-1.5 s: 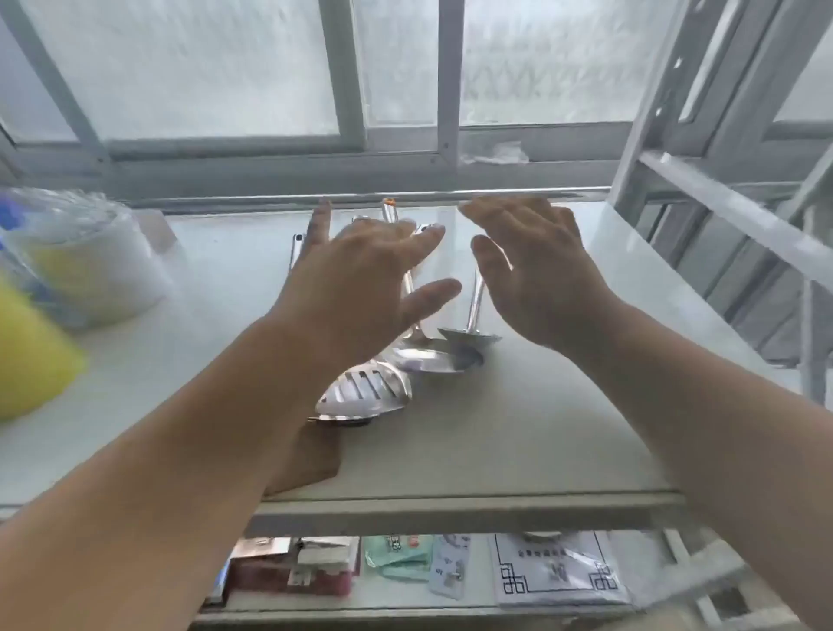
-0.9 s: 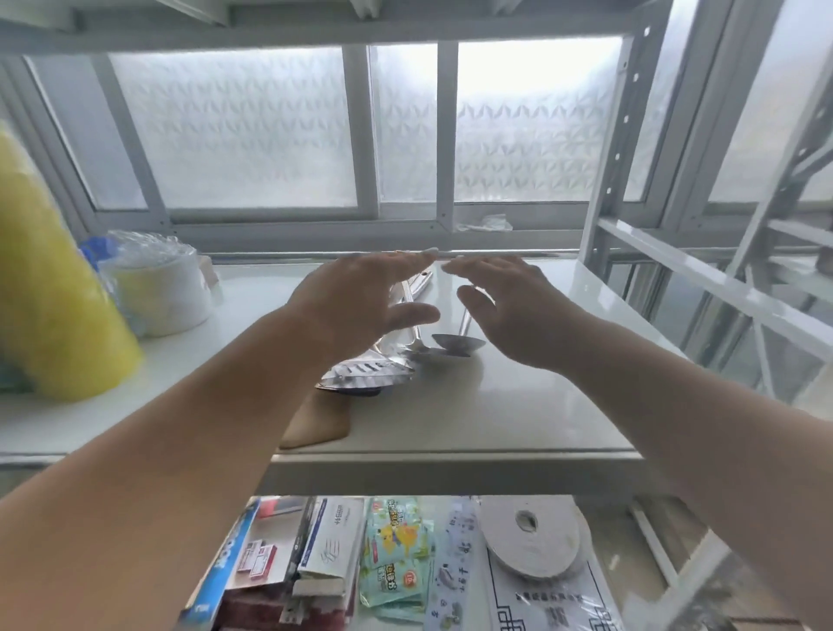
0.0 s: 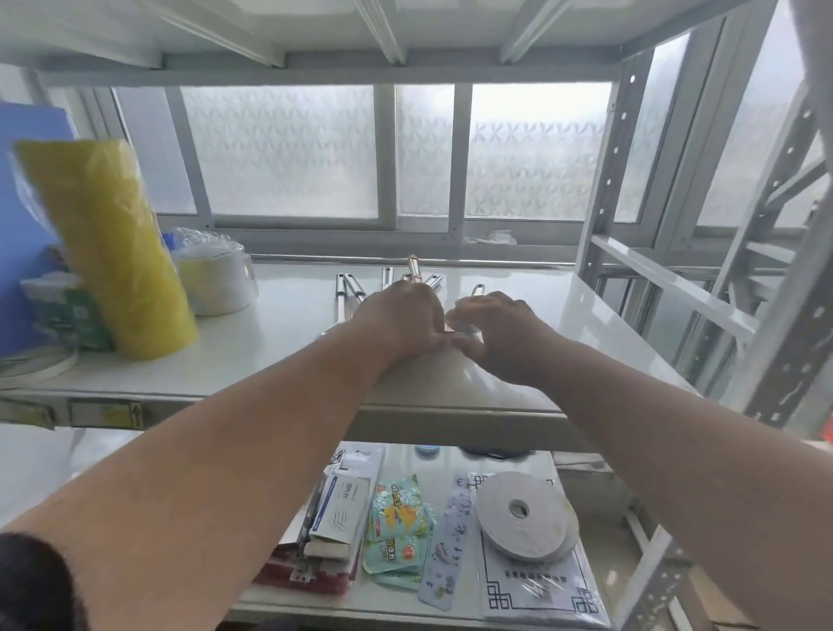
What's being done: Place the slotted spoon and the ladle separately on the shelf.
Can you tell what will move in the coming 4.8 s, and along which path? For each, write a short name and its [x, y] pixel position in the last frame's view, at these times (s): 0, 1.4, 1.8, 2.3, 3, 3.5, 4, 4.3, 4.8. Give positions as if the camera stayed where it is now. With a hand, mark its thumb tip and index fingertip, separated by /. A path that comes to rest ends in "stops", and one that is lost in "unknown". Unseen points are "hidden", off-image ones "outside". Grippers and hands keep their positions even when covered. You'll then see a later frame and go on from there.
large steel ladle with wood-trimmed handle: [416, 276] [516, 291] [506, 296] [543, 300] [594, 316] [602, 308] [607, 314] stops
left hand: [448, 336]/[443, 330] [459, 293]/[440, 264] [469, 293]/[441, 250] [508, 308]/[518, 299] [597, 349]/[598, 355] [609, 347]/[630, 355] [612, 342]/[616, 347] [598, 342]/[604, 330] [475, 323]/[460, 306]
right hand: [453, 334]/[450, 327] [561, 293]/[553, 301] [539, 303]/[540, 311] [551, 329]/[558, 289] [626, 351]/[617, 347] [639, 351]/[626, 344] [662, 352]/[646, 341] [635, 356]/[629, 330] [544, 358]/[526, 326]

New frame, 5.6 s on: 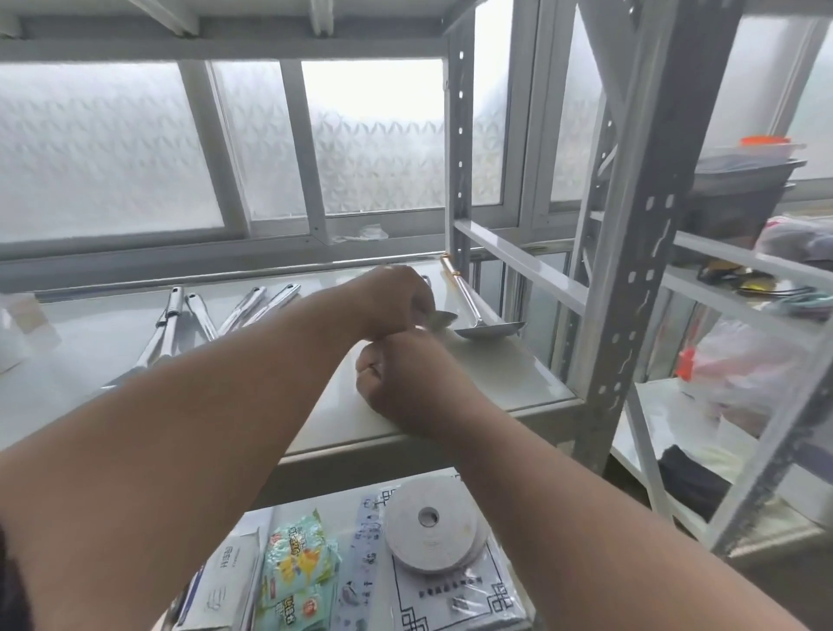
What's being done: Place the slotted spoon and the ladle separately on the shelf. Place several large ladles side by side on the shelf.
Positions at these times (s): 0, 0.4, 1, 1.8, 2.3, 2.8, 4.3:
solid steel spatula: hidden hidden hidden outside [69, 369] [152, 357] [189, 344]
slotted steel turner: [147, 353] [147, 353] [147, 353] [91, 349] [78, 341] [85, 343] [84, 349]
slotted steel turner: [168, 342] [168, 342] [168, 342] [114, 344] [104, 336] [107, 340] [107, 345]
left hand: [434, 327]/[419, 326] [359, 308]/[369, 291] [159, 413]/[174, 389] [107, 408]/[136, 371] [116, 412]/[151, 392] [124, 419]/[147, 392] [118, 414]/[142, 375]
right hand: [378, 372]/[388, 390] [367, 370]/[363, 380] [176, 401]/[163, 386] [227, 373]/[249, 392] [297, 365]/[294, 385] [293, 381]/[282, 367] [288, 383]/[287, 355]

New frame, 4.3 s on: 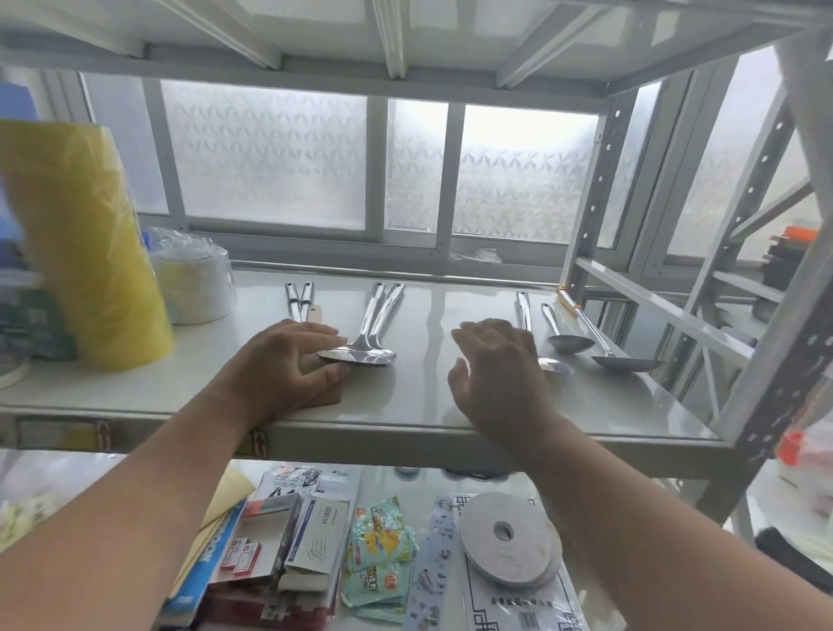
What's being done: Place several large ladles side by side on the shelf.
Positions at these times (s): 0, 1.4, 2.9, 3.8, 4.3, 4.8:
solid steel spatula: [364, 330] [457, 306] [499, 333] [484, 339] stops
solid steel spatula: [377, 329] [377, 329] [377, 329] [377, 329] [383, 323] [399, 320]
left hand: [344, 366]/[347, 341] [347, 365]/[343, 366] [347, 365]/[343, 367] [346, 366]/[343, 365] [347, 368]/[345, 344] [346, 368]/[347, 341]
right hand: [462, 372]/[460, 349] [463, 361]/[443, 348] [481, 370]/[478, 375] [496, 387]/[474, 372] [379, 384]/[373, 359] [416, 354]/[396, 358]

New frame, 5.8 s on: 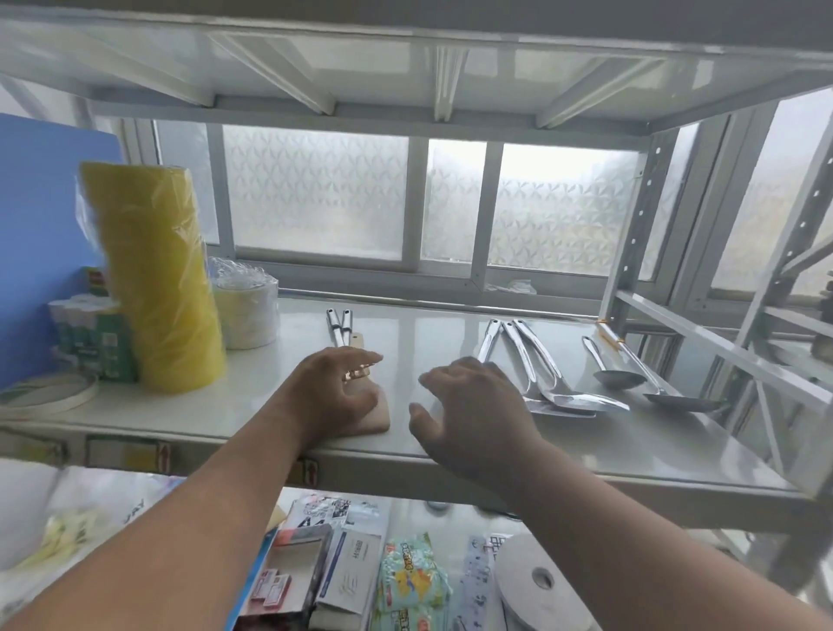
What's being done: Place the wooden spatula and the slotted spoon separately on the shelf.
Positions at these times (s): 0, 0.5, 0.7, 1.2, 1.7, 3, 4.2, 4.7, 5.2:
wooden spatula: [368, 393] [368, 393] [341, 380] [376, 373] [392, 368] [414, 368] stops
slotted steel turner: [338, 338] [334, 338] [339, 339] [339, 341] [340, 341] [318, 331] [299, 344] stops
slotted steel turner: [346, 338] [343, 339] [344, 340] [347, 344] [348, 342] [335, 349] [340, 343] [328, 351] [319, 347]
left hand: [372, 391]/[383, 360] [350, 382]/[364, 369] [340, 378]/[356, 366] [329, 379]/[346, 371] [329, 380]/[347, 371] [295, 334]/[299, 343] [311, 381]/[305, 384] [314, 375]/[308, 351] [312, 374]/[318, 365]
right hand: [414, 407]/[427, 396] [338, 422]/[342, 399] [349, 423]/[359, 418] [361, 407]/[385, 422] [371, 404]/[381, 420] [352, 402]/[357, 396] [335, 375]/[327, 367] [333, 391]/[296, 381] [334, 391]/[303, 381]

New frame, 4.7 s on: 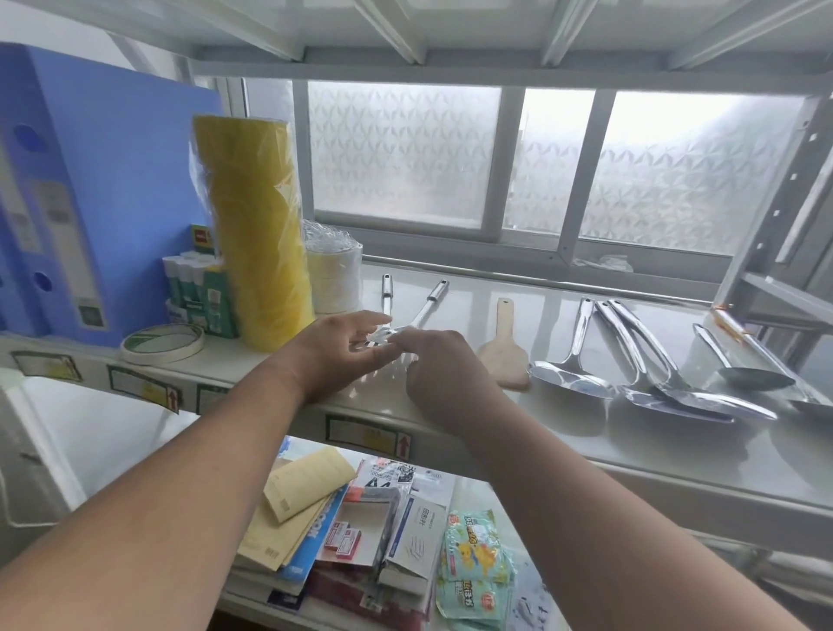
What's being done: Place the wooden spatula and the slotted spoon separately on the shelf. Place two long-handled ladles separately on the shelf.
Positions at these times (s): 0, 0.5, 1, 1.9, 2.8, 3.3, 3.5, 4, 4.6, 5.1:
large steel ladle with wood-trimmed handle: [781, 368] [781, 368] [781, 368] [781, 368] [824, 342] [681, 273] [629, 280] [596, 310] [677, 231] [758, 263]
left hand: [407, 346]/[395, 320] [405, 345]/[407, 335] [399, 338]/[400, 308] [613, 344]/[605, 299] [714, 386]/[696, 350] [615, 300]/[626, 262] [528, 270]/[563, 224] [446, 264]/[465, 274] [684, 347]/[653, 368] outside/[812, 395]
right hand: [425, 364]/[387, 351] [425, 364]/[393, 351] [423, 365]/[397, 332] [670, 351]/[653, 302] outside outside outside [812, 385]/[816, 398] [684, 391]/[686, 356] [813, 402]/outside

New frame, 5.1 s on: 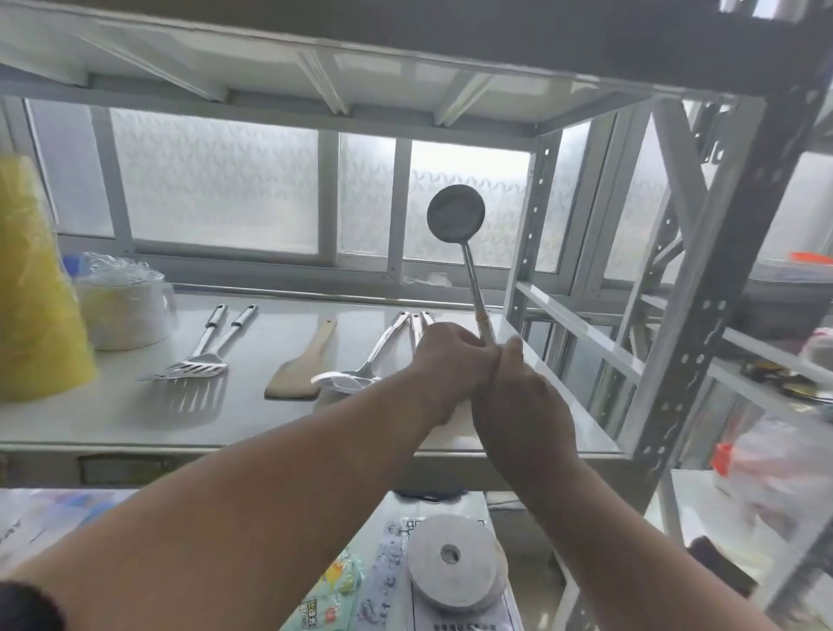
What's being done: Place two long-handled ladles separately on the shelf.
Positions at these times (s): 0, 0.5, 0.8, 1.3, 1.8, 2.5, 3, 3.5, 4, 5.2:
large steel ladle with wood-trimmed handle: [472, 276] [525, 297] [523, 323] [507, 334] [507, 334] [517, 336] [520, 334] [522, 327] stops
small steel ladle: [491, 348] [491, 348] [477, 329] [464, 331] [463, 332] [463, 332] [458, 335] [443, 332] [412, 272] [478, 277]
left hand: [512, 350]/[489, 370] [505, 369]/[501, 361] [479, 374]/[482, 367] [464, 368]/[467, 365] [467, 366]/[468, 368] [470, 363]/[468, 366] [463, 364]/[465, 363] [479, 345]/[474, 348] [413, 269]/[410, 274] [512, 342]/[505, 359]
right hand: [492, 375]/[514, 341] [550, 361]/[546, 369] [545, 364]/[545, 373] [518, 371]/[530, 372] [531, 368]/[539, 372] [543, 374]/[554, 379] [535, 368]/[556, 366] [521, 368]/[529, 357] [483, 354]/[504, 311] [495, 360]/[485, 383]

